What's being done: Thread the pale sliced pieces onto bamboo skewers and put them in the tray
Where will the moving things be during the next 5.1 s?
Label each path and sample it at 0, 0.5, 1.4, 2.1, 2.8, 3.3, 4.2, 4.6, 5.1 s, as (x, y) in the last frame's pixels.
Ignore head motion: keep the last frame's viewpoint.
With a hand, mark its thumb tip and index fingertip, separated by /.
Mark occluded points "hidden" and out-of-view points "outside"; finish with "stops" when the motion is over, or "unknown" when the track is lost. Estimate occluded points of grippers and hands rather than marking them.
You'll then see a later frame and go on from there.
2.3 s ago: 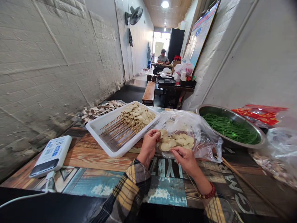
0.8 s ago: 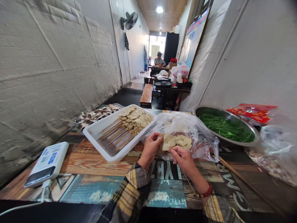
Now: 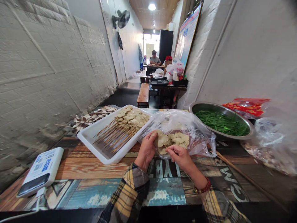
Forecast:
bamboo skewer with pale slices: (173, 155) (174, 156) (173, 156) (187, 168) (187, 167) (183, 176) (180, 176) stops
pale round slice: (158, 134) (159, 134) (163, 140) (179, 149) (179, 148) (173, 157) (170, 159) stops
left hand: (159, 134)/(159, 133) (161, 133)/(162, 134) (164, 138)/(166, 140) (162, 140)/(161, 143) (160, 140)/(157, 142) (163, 144)/(161, 136) (162, 142)/(162, 140) (164, 143)/(163, 141) (166, 145)/(165, 143)
right hand: (167, 150)/(166, 154) (168, 149)/(166, 154) (167, 149)/(168, 155) (185, 162)/(182, 167) (185, 162)/(182, 167) (180, 171)/(178, 175) (178, 172)/(176, 177) stops

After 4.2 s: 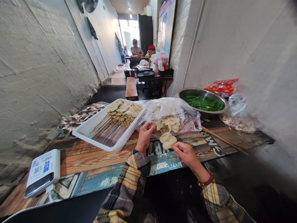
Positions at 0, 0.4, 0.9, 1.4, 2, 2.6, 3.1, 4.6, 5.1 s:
left hand: (157, 125)/(157, 125) (158, 126)/(158, 125) (160, 127)/(159, 126) (162, 128)/(161, 127) (158, 127)/(157, 127) (160, 128)/(159, 128) (161, 128)/(159, 128) (163, 128)/(161, 129) (163, 130)/(162, 129)

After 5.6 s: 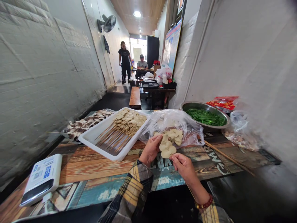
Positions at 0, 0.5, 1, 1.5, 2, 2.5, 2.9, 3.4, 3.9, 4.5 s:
pale round slice: (166, 147) (165, 145) (167, 143) (168, 141) (170, 142) (172, 143) (169, 145) (168, 147) (170, 147) (172, 146)
pale round slice: (161, 138) (160, 136) (162, 135) (161, 134) (161, 134) (161, 135) (164, 134) (163, 136) (164, 136) (167, 137)
left hand: (163, 137)/(166, 137) (163, 136)/(165, 138) (163, 136)/(166, 135) (167, 139)/(170, 139) (170, 139)/(171, 140) (173, 141)/(175, 145) (165, 135)/(167, 134) (165, 135)/(166, 137) (169, 138)/(169, 140) (168, 139)/(167, 139)

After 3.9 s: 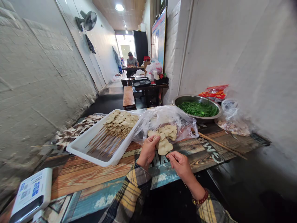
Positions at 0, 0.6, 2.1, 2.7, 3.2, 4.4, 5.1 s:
bamboo skewer with pale slices: (169, 157) (172, 156) (178, 158) (176, 159) (175, 159) (180, 155) (181, 155)
pale round slice: (164, 145) (166, 144) (169, 146) (168, 149) (167, 149) (175, 142) (176, 141)
pale round slice: (157, 135) (159, 136) (166, 140) (163, 142) (163, 142) (172, 135) (173, 135)
left hand: (161, 137)/(162, 138) (161, 137)/(160, 138) (152, 132)/(153, 133) (157, 136)/(156, 132) (156, 135)/(155, 133) (154, 135)/(154, 132) (146, 135)/(147, 132)
right hand: (169, 154)/(168, 160) (171, 154)/(168, 157) (177, 156)/(175, 161) (175, 158)/(173, 162) (175, 158)/(173, 162) (179, 153)/(176, 155) (180, 153)/(178, 155)

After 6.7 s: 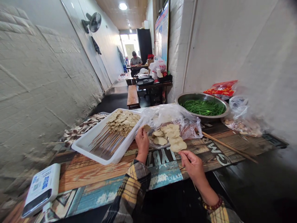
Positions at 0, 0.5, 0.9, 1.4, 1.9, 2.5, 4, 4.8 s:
bamboo skewer with pale slices: (181, 154) (183, 154) (182, 153) (182, 154) (182, 154) (181, 155) (177, 157) (177, 159)
pale round slice: (176, 141) (177, 141) (176, 141) (176, 141) (175, 140) (175, 141) (169, 145) (169, 146)
pale round slice: (174, 134) (174, 134) (173, 134) (173, 134) (173, 134) (173, 134) (165, 139) (165, 140)
pale round slice: (147, 129) (158, 132) (156, 131) (160, 133) (160, 132) (158, 134) (156, 131) (159, 131)
left hand: (146, 129)/(148, 126) (157, 134)/(159, 134) (153, 129)/(154, 131) (157, 133)/(158, 134) (158, 133)/(159, 134) (154, 133)/(154, 132) (151, 128)/(154, 132) (157, 132)/(156, 129)
right hand: (181, 153)/(178, 156) (182, 153)/(178, 155) (182, 153)/(178, 156) (181, 153)/(177, 156) (181, 152)/(178, 156) (180, 152)/(178, 156) (176, 156)/(174, 160) (176, 157)/(173, 160)

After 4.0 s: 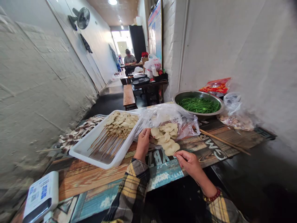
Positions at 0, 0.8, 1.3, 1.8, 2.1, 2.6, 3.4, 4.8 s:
left hand: (151, 129)/(153, 133) (156, 132)/(155, 130) (156, 133)/(155, 130) (156, 132)/(155, 131) (158, 133)/(156, 132) (159, 134)/(157, 132) (159, 134)/(157, 134) (159, 133)/(159, 132)

